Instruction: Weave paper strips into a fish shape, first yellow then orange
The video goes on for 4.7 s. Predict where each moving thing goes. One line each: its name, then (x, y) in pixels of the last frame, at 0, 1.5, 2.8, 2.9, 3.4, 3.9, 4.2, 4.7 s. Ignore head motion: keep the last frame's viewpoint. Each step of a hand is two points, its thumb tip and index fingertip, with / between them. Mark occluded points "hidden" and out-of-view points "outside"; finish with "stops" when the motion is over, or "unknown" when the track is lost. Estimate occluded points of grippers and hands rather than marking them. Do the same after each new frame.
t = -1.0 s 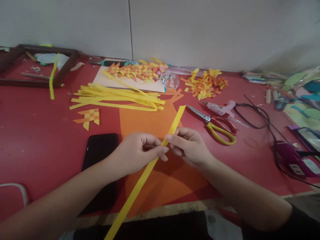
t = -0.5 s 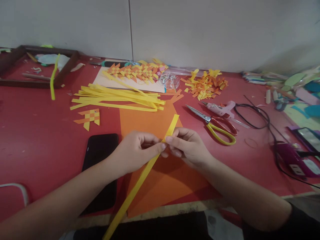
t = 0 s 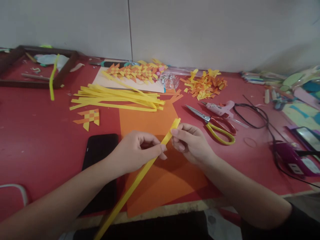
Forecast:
long yellow paper strip: (141, 176) (143, 164) (194, 178) (193, 182) (193, 185) (184, 177) (174, 161) (164, 143)
left hand: (168, 147)/(164, 158) (165, 147)/(162, 157) (165, 142)/(160, 145) (164, 143)/(160, 147) (164, 144)/(161, 149) (157, 128)/(152, 133) (145, 116)/(140, 119) (162, 134)/(155, 135)
right hand: (171, 129)/(179, 136) (185, 112)/(187, 120) (163, 140)/(166, 140) (163, 140)/(165, 141) (164, 143)/(167, 144) (165, 144)/(167, 145) (166, 146)/(167, 146) (166, 143)/(168, 144)

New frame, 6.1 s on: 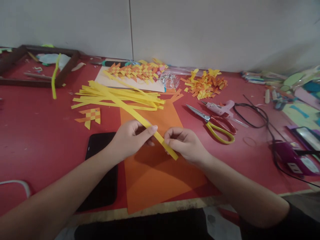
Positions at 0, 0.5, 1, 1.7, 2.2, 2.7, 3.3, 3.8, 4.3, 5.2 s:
long yellow paper strip: (134, 114) (107, 105) (171, 146) (181, 178) (189, 182) (188, 184) (189, 184) (184, 171) (174, 152) (154, 130)
left hand: (160, 129)/(154, 135) (133, 104)/(131, 116) (172, 167)/(163, 160) (166, 136)/(156, 135) (165, 143)/(161, 144) (166, 148)/(163, 149) (167, 144)/(161, 148) (160, 127)/(154, 132) (144, 108)/(139, 112) (163, 136)/(156, 142)
right hand: (165, 142)/(167, 143) (172, 138)/(173, 139) (165, 134)/(166, 143) (164, 141)/(169, 145) (166, 139)/(169, 141) (164, 144)/(169, 145) (166, 142)/(169, 144) (166, 139)/(169, 142) stops

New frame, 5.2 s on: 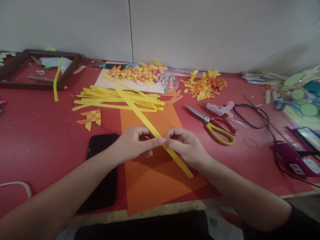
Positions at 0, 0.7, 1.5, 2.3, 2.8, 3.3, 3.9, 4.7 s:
long yellow paper strip: (154, 131) (111, 104) (181, 150) (180, 155) (179, 176) (185, 169) (184, 184) (181, 188)
left hand: (163, 137)/(156, 143) (125, 104)/(119, 118) (161, 132)/(155, 127) (152, 125)/(147, 111) (162, 138)/(160, 126) (155, 128)/(151, 122) (167, 142)/(161, 143) (166, 143)/(161, 146)
right hand: (165, 140)/(167, 143) (170, 142)/(171, 143) (170, 134)/(174, 145) (171, 141)/(172, 153) (164, 142)/(162, 151) (164, 137)/(169, 145) (163, 138)/(166, 141) (165, 143)/(168, 145)

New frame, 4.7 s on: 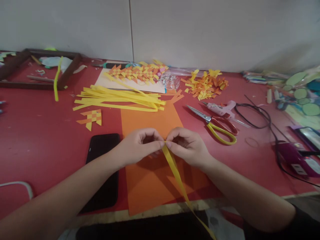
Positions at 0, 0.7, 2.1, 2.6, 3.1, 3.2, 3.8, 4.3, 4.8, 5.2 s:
long yellow paper strip: (182, 189) (182, 188) (178, 193) (181, 193) (181, 191) (181, 189) (179, 188) (182, 185) (175, 182) (171, 183)
right hand: (166, 143)/(169, 145) (167, 143)/(170, 144) (166, 147)/(171, 148) (167, 145)/(170, 147) (168, 142)/(172, 145) (169, 143)/(173, 144) (168, 141)/(174, 143) (169, 140)/(175, 141) (171, 135)/(175, 139) (169, 140)/(175, 145)

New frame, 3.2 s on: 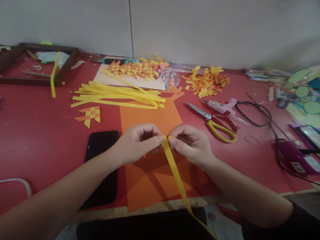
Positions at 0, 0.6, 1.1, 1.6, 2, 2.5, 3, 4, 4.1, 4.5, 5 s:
long yellow paper strip: (181, 187) (178, 186) (181, 182) (174, 179) (171, 181) (168, 177) (168, 173) (178, 171) (179, 169) (173, 167) (169, 160)
left hand: (164, 138)/(161, 144) (166, 139)/(161, 146) (166, 137)/(161, 143) (171, 144)/(162, 147) (168, 139)/(161, 145) (170, 142)/(160, 147) (166, 135)/(158, 141) (166, 138)/(163, 145) stops
right hand: (168, 140)/(172, 142) (168, 138)/(174, 141) (169, 137)/(174, 139) (171, 133)/(175, 137) (168, 138)/(175, 143) (170, 135)/(173, 142) (169, 136)/(174, 142) (168, 136)/(172, 143) (169, 134)/(171, 143) (169, 139)/(172, 147) (169, 134)/(172, 144)

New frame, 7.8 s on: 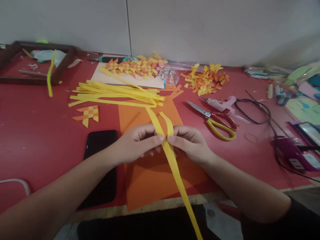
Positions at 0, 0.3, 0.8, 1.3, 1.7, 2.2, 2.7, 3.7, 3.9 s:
long yellow paper strip: (167, 145) (167, 144) (165, 141) (166, 139) (163, 134) (162, 132) (158, 125) (157, 123) (156, 121)
left hand: (168, 137)/(164, 145) (169, 141)/(165, 149) (167, 137)/(164, 145) (168, 144)/(167, 150) (168, 138)/(167, 147) (168, 144)/(165, 149) (168, 144)/(165, 151) (167, 144)/(165, 151) (167, 141)/(162, 148)

